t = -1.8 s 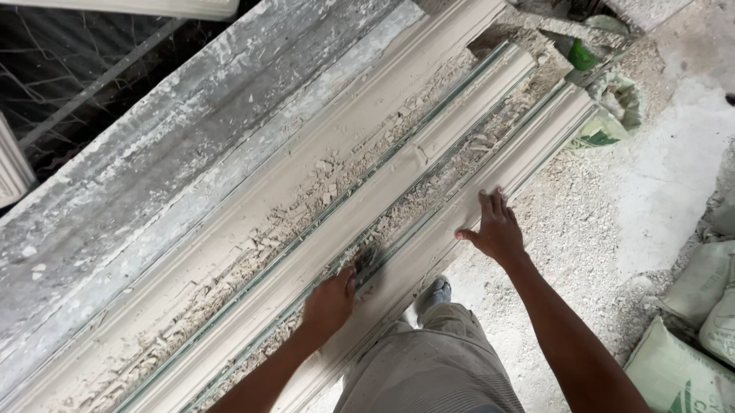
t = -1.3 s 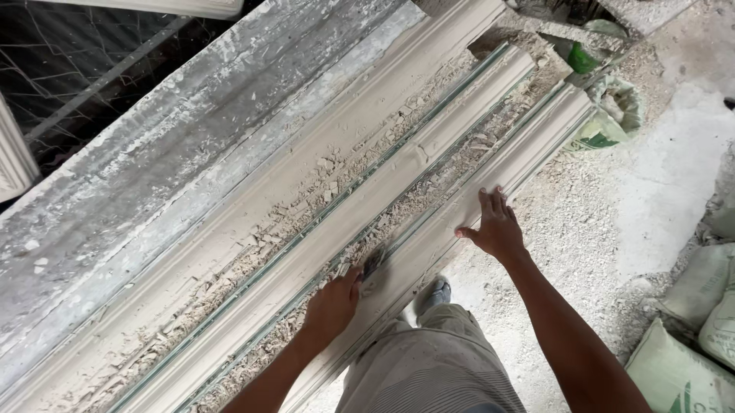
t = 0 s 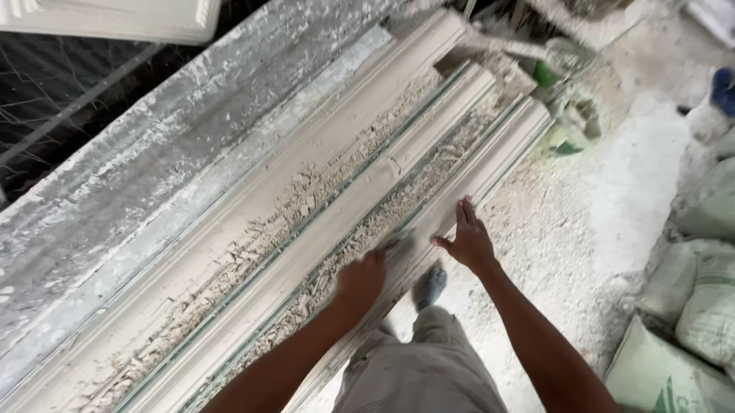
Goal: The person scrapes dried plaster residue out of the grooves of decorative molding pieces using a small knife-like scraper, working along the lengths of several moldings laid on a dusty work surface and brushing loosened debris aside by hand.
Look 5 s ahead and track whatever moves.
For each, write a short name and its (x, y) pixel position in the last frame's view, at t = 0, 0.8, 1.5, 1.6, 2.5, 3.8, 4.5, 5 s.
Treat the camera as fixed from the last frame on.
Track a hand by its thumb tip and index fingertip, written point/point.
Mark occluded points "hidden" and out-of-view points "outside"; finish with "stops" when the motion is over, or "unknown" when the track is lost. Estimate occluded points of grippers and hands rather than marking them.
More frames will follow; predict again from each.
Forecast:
small metal hand scraper: (390, 245) (394, 222) (411, 202) (385, 233) (386, 224) (476, 138) (466, 140) (442, 176)
left hand: (378, 266)/(376, 251) (381, 245)/(378, 243) (403, 217)/(396, 211) (376, 246)/(369, 241) (358, 244)/(377, 226) (468, 145)/(467, 146) (465, 157)/(464, 141) (434, 192)/(430, 184)
right hand: (427, 240)/(461, 195) (472, 199)/(478, 178) (485, 171)/(511, 129) (482, 173)/(510, 128) (493, 180)/(519, 140) (484, 188)/(511, 144) (486, 187)/(511, 148) (485, 182)/(510, 141)

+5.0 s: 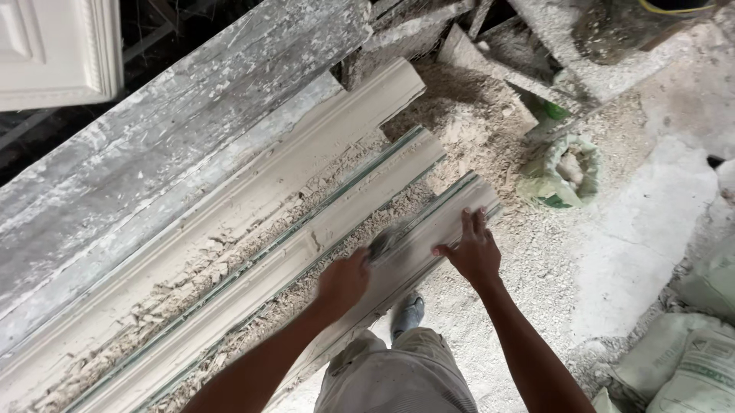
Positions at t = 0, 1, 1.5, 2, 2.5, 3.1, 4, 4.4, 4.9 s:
small metal hand scraper: (378, 245) (382, 256) (437, 212) (464, 194) (456, 178) outside outside outside outside
left hand: (363, 265)/(365, 252) (358, 285)/(369, 264) (421, 237)/(422, 221) (457, 217)/(444, 202) (443, 194)/(438, 181) outside outside outside outside
right hand: (433, 250)/(469, 207) (432, 247)/(474, 207) (432, 251)/(469, 213) (436, 251)/(467, 218) (435, 249)/(467, 214) (318, 353)/(324, 349) outside outside outside

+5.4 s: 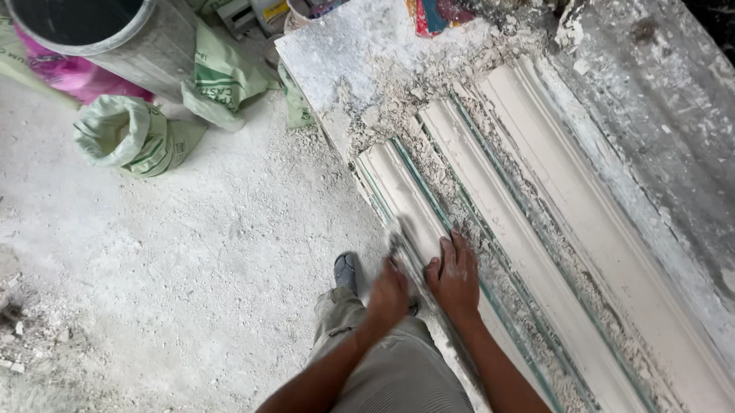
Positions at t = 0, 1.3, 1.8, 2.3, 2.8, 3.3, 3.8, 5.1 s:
small metal hand scraper: (393, 250) (363, 245) (457, 356) (468, 373) (472, 370) outside outside outside
left hand: (398, 261)/(383, 246) (344, 248)/(362, 244) (430, 351)/(438, 349) (445, 371)/(457, 371) (448, 363)/(462, 368) outside outside outside
right hand: (437, 258)/(446, 240) (454, 276)/(465, 262) (443, 395)/(464, 399) outside outside outside outside outside

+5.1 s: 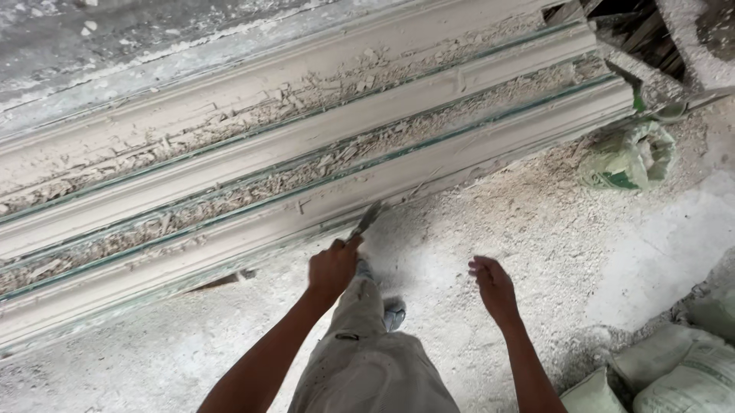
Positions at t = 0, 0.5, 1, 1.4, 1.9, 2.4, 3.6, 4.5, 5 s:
small metal hand scraper: (364, 224) (397, 210) (423, 212) (434, 235) (377, 238) (392, 217) (440, 197) (401, 202) (436, 180)
long plaster molding with green edges: (322, 209) (322, 209) (322, 209) (379, 177) (357, 178) stops
left hand: (358, 249)/(364, 235) (387, 237)/(391, 225) (410, 242)/(418, 226) (441, 271)/(438, 249) (366, 266)/(370, 245) (367, 235)/(380, 224) (433, 212)/(434, 203) (396, 215)/(401, 205) (432, 197)/(434, 186)
right hand: (479, 266)/(475, 257) (532, 262)/(526, 252) (604, 161)/(594, 160) (610, 89)/(594, 85) (596, 100)/(581, 110) (533, 174)/(529, 174) (533, 188)/(516, 193) (584, 114)/(598, 109) (589, 121)/(586, 125)

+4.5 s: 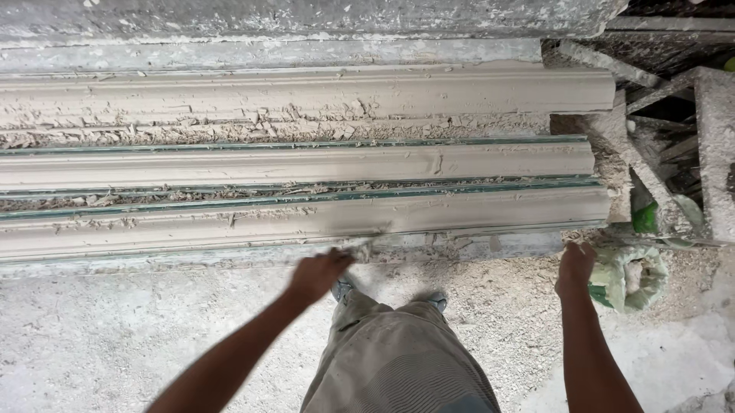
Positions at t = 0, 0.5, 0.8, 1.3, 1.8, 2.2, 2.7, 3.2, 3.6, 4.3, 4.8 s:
small metal hand scraper: (355, 252) (395, 244) (423, 235) (422, 247) (429, 234) (431, 248) (470, 251) (502, 244) (521, 244) (569, 254) (419, 248)
long plaster molding with green edges: (304, 224) (304, 224) (312, 220) (317, 228) (314, 225) (324, 226) stops
left hand: (344, 265)/(354, 256) (384, 260)/(392, 249) (409, 255)/(413, 246) (400, 261)/(406, 259) (412, 243)/(419, 243) (415, 265)/(422, 256) (459, 261)/(471, 252) (482, 264)/(486, 255) (508, 262)/(512, 251) (550, 273)/(562, 265) (401, 273)/(409, 259)
right hand: (568, 230)/(588, 228) (571, 238)/(570, 239) (574, 208)/(564, 212) (565, 227)/(562, 225) (567, 214)/(562, 214) (560, 237)/(553, 233) (564, 236)/(554, 227) (607, 255)/(593, 248) (615, 207)/(593, 202) (643, 206)/(622, 198) (542, 242)/(560, 233)

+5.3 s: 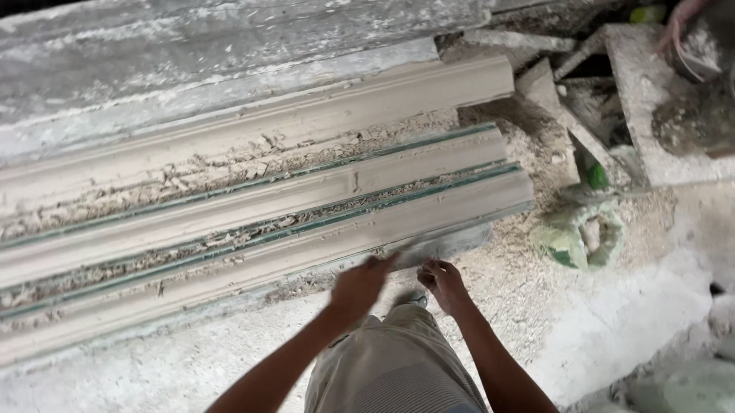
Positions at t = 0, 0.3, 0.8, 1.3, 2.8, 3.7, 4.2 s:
small metal hand scraper: (400, 252) (376, 252) (375, 247) (391, 254) (431, 245) (383, 270) (518, 230)
long plaster molding with green edges: (271, 263) (271, 263) (268, 266) (299, 269) (324, 255) (259, 271) (259, 271)
left hand: (382, 277)/(396, 251) (351, 274)/(366, 255) (347, 264)/(354, 251) (365, 263)/(381, 248) (408, 257)/(424, 242) (353, 280)/(374, 267) (491, 238)/(501, 222)
right hand: (427, 255)/(423, 255) (498, 252)/(496, 247) (507, 204)/(502, 202) (507, 217)/(498, 210) (503, 220)/(488, 215) (522, 235)/(514, 234) (536, 229)/(522, 222)

